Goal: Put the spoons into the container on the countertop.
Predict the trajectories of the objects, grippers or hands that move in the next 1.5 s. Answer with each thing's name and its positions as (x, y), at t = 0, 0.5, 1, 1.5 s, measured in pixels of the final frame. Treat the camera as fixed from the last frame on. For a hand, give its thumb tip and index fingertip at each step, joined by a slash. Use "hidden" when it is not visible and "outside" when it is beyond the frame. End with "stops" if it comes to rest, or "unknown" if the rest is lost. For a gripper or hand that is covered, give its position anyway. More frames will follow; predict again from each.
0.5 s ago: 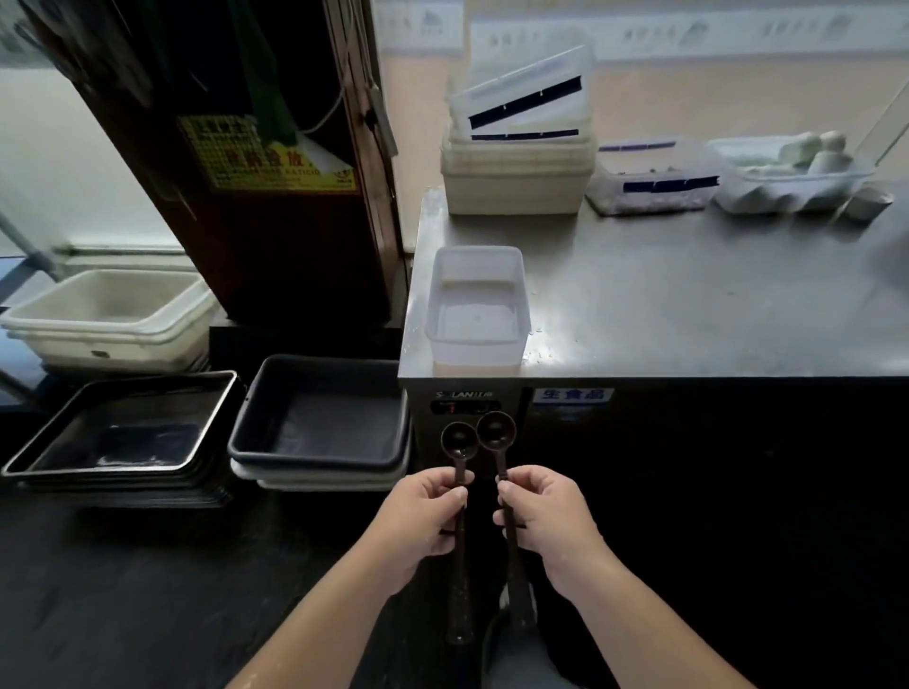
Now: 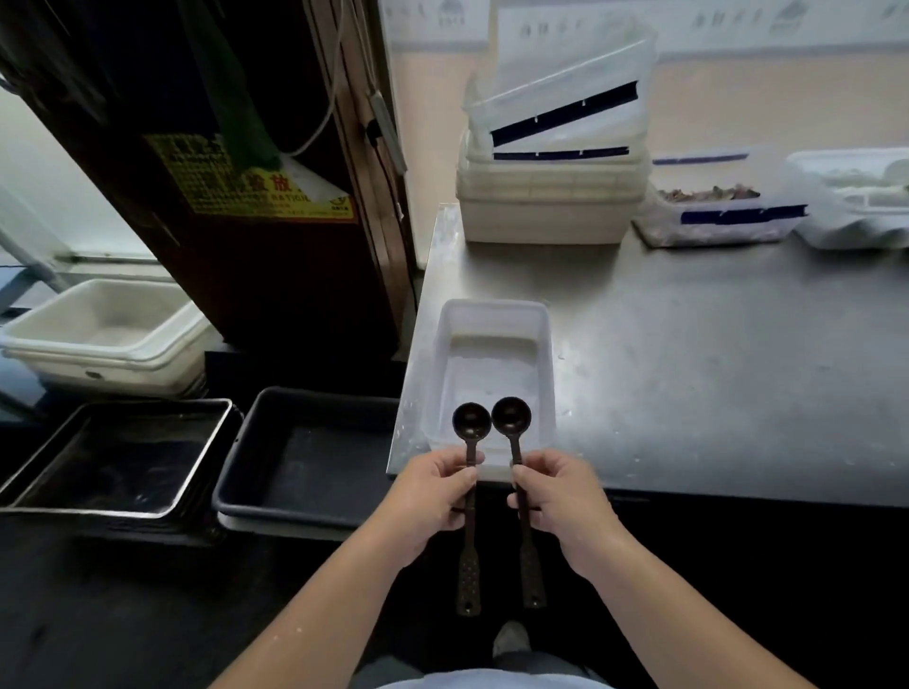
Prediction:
dark brown long-handled spoon: (470, 509) (471, 384) (476, 370) (471, 398)
dark brown long-handled spoon: (521, 503) (507, 383) (503, 376) (507, 405)
left hand: (474, 471)/(492, 461) (476, 360)/(489, 353) (480, 353)/(490, 347) (472, 381)/(480, 383)
right hand: (511, 469)/(502, 471) (504, 365)/(497, 363) (508, 366)/(494, 361) (511, 393)/(502, 394)

